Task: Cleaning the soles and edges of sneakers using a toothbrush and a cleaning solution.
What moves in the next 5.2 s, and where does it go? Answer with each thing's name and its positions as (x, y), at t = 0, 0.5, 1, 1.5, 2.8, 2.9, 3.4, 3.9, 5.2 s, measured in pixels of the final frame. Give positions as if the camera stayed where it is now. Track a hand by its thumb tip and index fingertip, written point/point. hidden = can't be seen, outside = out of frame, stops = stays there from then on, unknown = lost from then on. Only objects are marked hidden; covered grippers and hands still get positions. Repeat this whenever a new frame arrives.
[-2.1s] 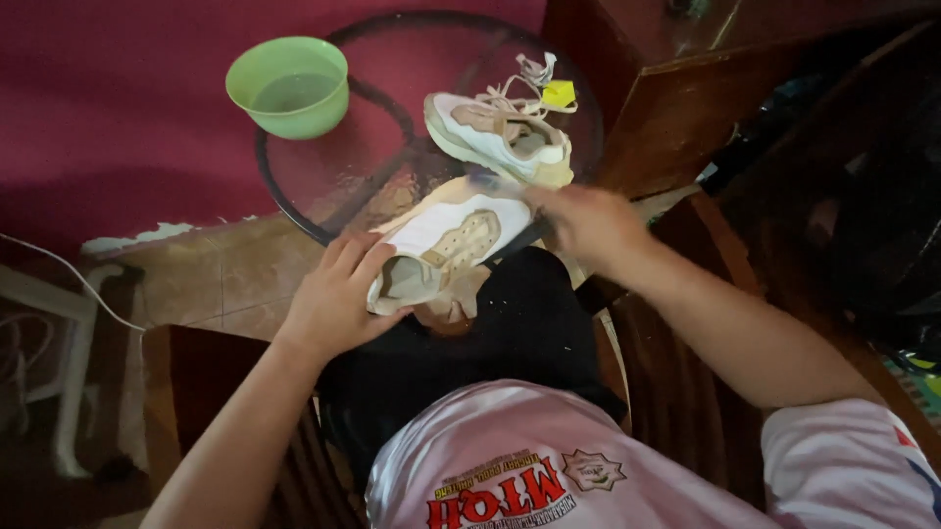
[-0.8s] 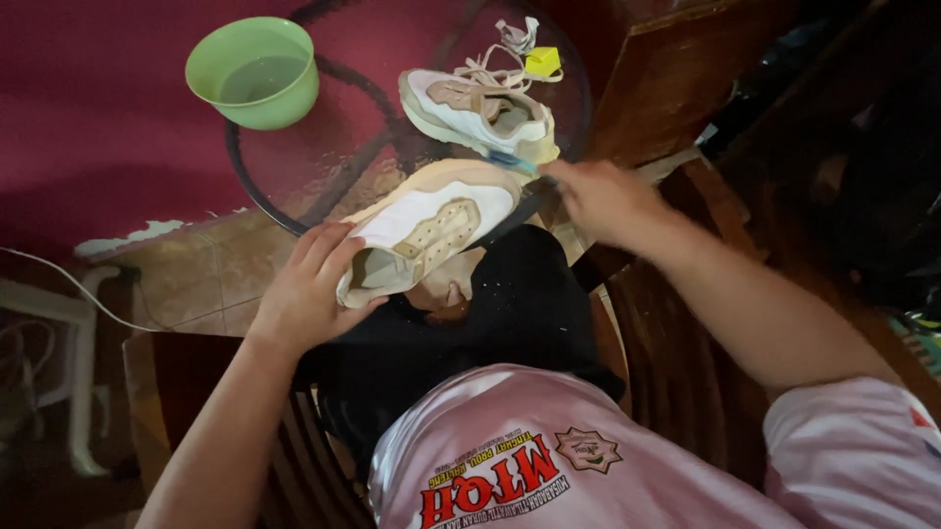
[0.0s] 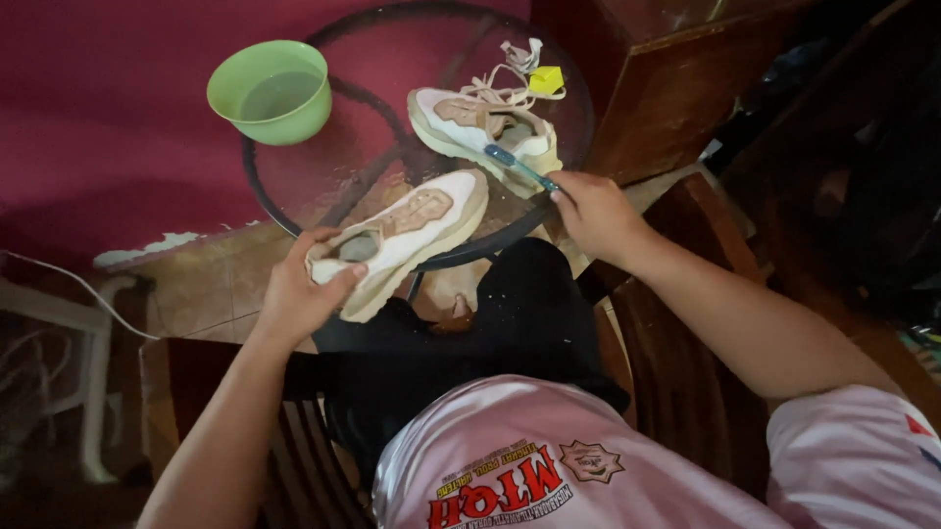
white and beige sneaker without laces: (403, 238) (396, 236) (403, 226) (408, 221) (414, 219) (413, 220) (412, 222) (408, 236) (429, 239)
blue toothbrush: (522, 169) (463, 214) (438, 253) (416, 296) (426, 274) (456, 217) (507, 163) (489, 180) (413, 235)
left hand: (368, 273)/(341, 233) (339, 235)/(337, 232) (346, 236)/(345, 238) (364, 239)/(354, 237) (360, 239)/(354, 233) (365, 239)/(357, 236) (362, 240)/(353, 233) (373, 264)/(347, 232) (415, 306)/(370, 261)
right hand: (553, 193)/(541, 180) (501, 235)/(485, 226) (483, 276)/(470, 259) (472, 300)/(455, 291) (491, 279)/(456, 274) (518, 240)/(476, 223) (549, 191)/(521, 161) (544, 206)/(509, 181) (488, 258)/(437, 240)

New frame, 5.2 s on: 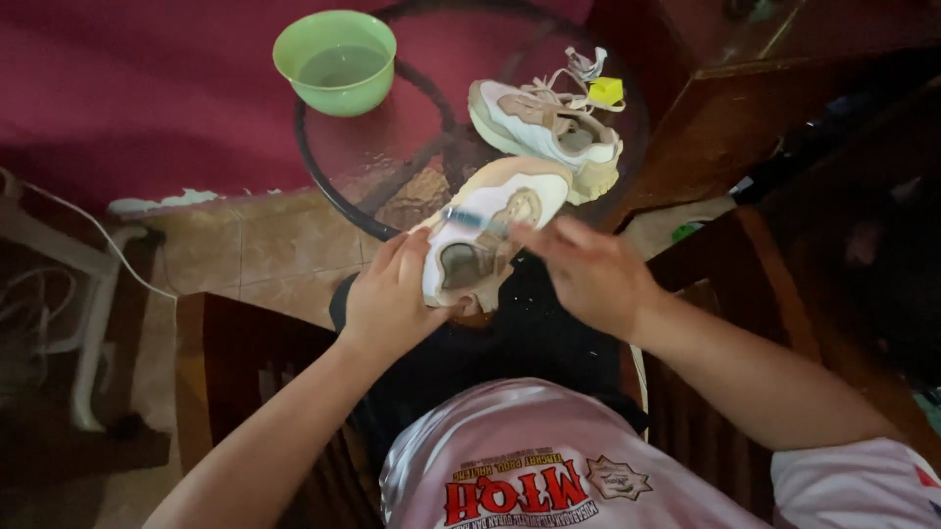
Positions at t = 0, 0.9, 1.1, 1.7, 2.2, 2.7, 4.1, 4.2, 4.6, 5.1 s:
white and beige sneaker without laces: (490, 229) (489, 238) (490, 238) (492, 222) (489, 217) (487, 218) (449, 213) stops
blue toothbrush: (479, 223) (527, 162) (475, 216) (535, 198) (567, 172) (555, 165) (485, 246) (487, 247) (444, 290) (476, 267)
left hand: (465, 295)/(429, 243) (479, 301)/(457, 251) (480, 301)/(459, 252) (472, 294)/(436, 234) (467, 290)/(430, 231) (463, 287)/(426, 230) (404, 229)/(391, 226) (411, 234)/(395, 228) (413, 228)/(396, 219) (419, 231)/(400, 214)
right hand: (550, 256)/(504, 232) (584, 185)/(547, 177) (551, 208)/(500, 206) (584, 230)/(552, 199) (611, 212)/(586, 196) (596, 207)/(568, 176) (542, 276)/(512, 256) (546, 268)/(510, 251) (516, 306)/(472, 287) (544, 282)/(504, 269)

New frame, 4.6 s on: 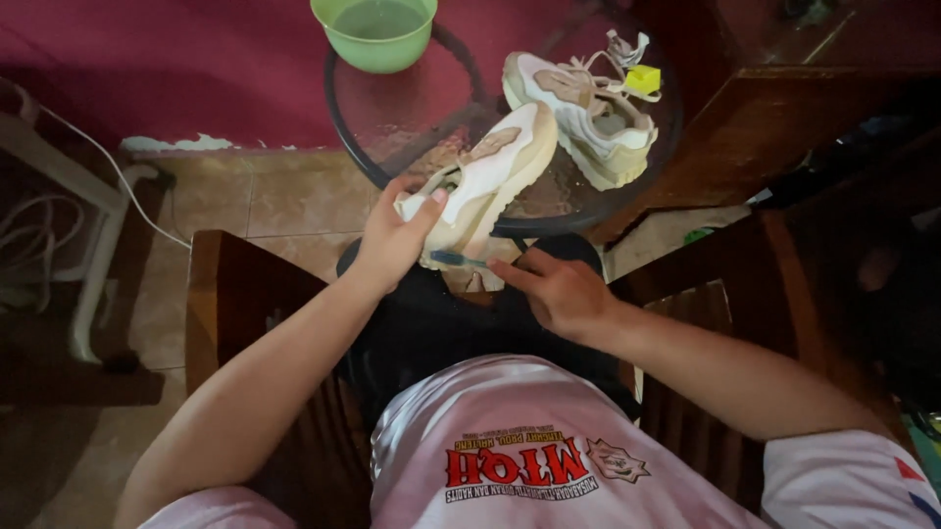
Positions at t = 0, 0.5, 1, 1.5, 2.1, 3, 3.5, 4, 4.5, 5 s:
white and beige sneaker without laces: (485, 184) (482, 187) (480, 177) (491, 176) (501, 180) (500, 194) (509, 202) stops
blue toothbrush: (462, 260) (496, 242) (511, 211) (484, 273) (491, 220) (530, 194) (587, 159) (558, 195) (576, 190) (568, 194)
left hand: (442, 192)/(424, 182) (448, 195)/(428, 178) (432, 189)/(426, 182) (448, 200)/(433, 187) (438, 197)/(441, 215) (473, 249)/(433, 216) (485, 254)/(445, 220) stops
right hand: (531, 285)/(491, 260) (562, 266)/(524, 247) (562, 257)/(534, 223) (552, 284)/(515, 267) (558, 257)/(525, 228) (585, 237)/(557, 204) (630, 196)/(601, 170) (619, 217)/(584, 197) (628, 216)/(594, 197) (614, 222)/(591, 207)

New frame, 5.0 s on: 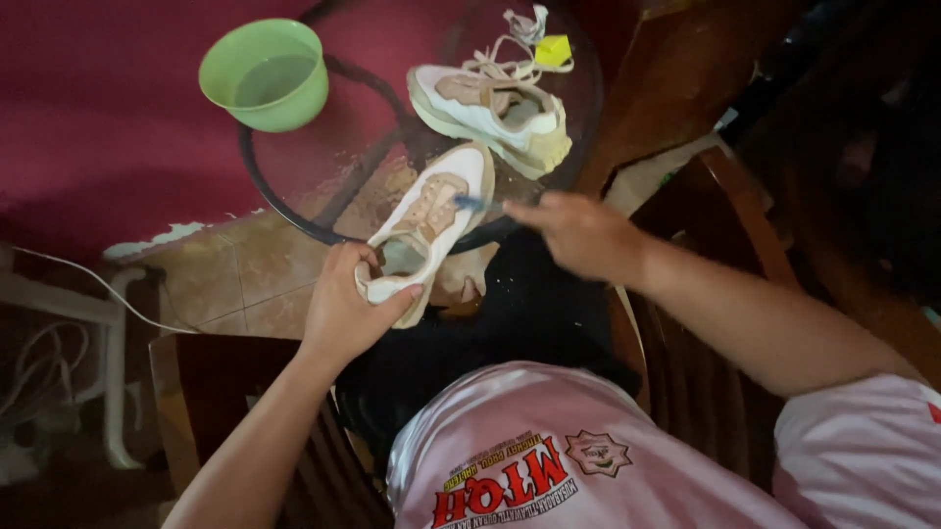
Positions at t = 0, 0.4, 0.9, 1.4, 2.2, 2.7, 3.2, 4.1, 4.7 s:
white and beige sneaker without laces: (428, 229) (429, 227) (392, 211) (404, 214) (389, 212) (392, 215) (387, 217) (442, 216) (421, 233)
blue toothbrush: (484, 204) (491, 181) (499, 150) (461, 199) (484, 151) (470, 195) (510, 152) (557, 210) (509, 263)
left hand: (416, 292)/(372, 264) (416, 289)/(372, 263) (341, 244)/(336, 248) (352, 241)/(357, 248) (319, 237)/(327, 237) (353, 250)/(317, 227) (338, 252)/(305, 227) (381, 255)/(324, 216) (445, 300)/(434, 260)
right hand: (537, 218)/(510, 210) (548, 203)/(510, 181) (544, 188)/(522, 154) (527, 220)/(490, 201) (539, 184)/(508, 155) (541, 212)/(498, 192) (548, 179)/(529, 149) (502, 270)/(526, 195) (478, 309)/(493, 238)

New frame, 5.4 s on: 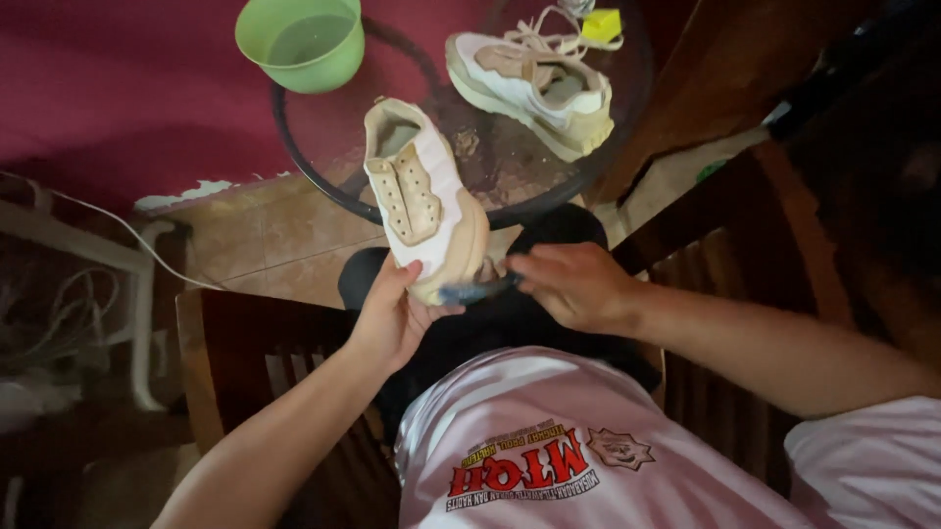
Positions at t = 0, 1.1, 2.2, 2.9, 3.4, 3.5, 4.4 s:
white and beige sneaker without laces: (423, 201) (424, 198) (423, 186) (422, 193) (443, 210) (446, 210) (476, 216)
blue toothbrush: (476, 289) (484, 223) (505, 186) (515, 177) (513, 192) (522, 173) (455, 283)
left hand: (415, 255)/(428, 232) (382, 256)/(405, 241) (364, 240)/(347, 203) (350, 250)/(345, 220) (403, 282)/(374, 214) (419, 289)/(382, 218) (456, 307)/(419, 234)
right hand: (528, 282)/(509, 256) (531, 242)/(519, 233) (546, 224)/(532, 205) (548, 212)/(541, 209) (549, 221)/(535, 210) (555, 209)/(547, 194) (516, 296)/(497, 278)

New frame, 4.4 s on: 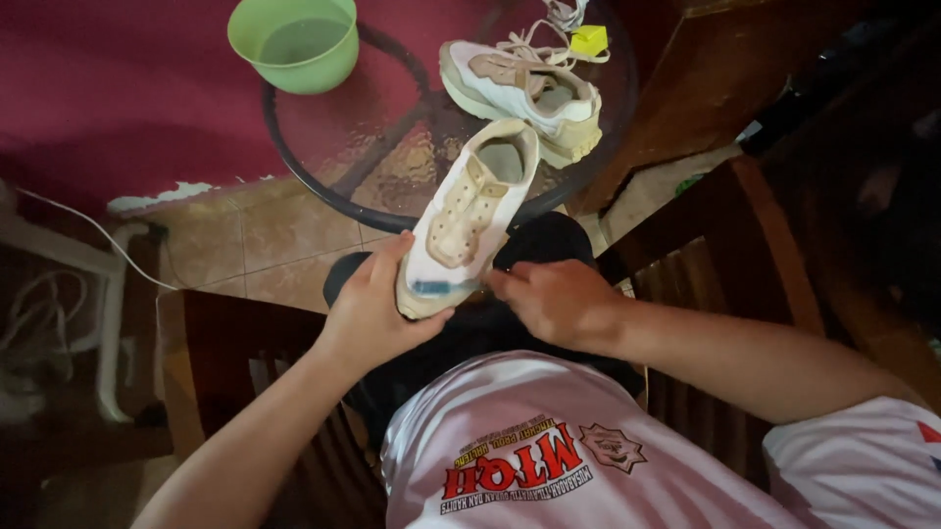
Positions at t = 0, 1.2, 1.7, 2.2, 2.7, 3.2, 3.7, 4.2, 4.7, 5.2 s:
white and beige sneaker without laces: (468, 220) (475, 224) (469, 222) (467, 221) (462, 218) (452, 216) (445, 203) (438, 194) (429, 195) (461, 212)
blue toothbrush: (445, 287) (495, 200) (507, 201) (482, 255) (500, 207) (519, 195) (544, 142) (537, 154) (534, 165) (456, 267)
left hand: (447, 311)/(411, 237) (458, 315)/(423, 245) (452, 315)/(413, 248) (451, 313)/(411, 246) (447, 311)/(406, 242) (423, 306)/(388, 237) (395, 281)/(376, 211) (381, 262)/(357, 198) (386, 258)/(343, 205) (443, 298)/(380, 241)
right hand: (506, 300)/(487, 283) (545, 225)/(554, 215) (569, 222)/(542, 201) (541, 258)/(519, 254) (550, 221)/(546, 222) (561, 211)/(564, 206) (577, 167)/(574, 164) (566, 178)/(571, 178) (562, 184)/(556, 181) (510, 275)/(497, 259)

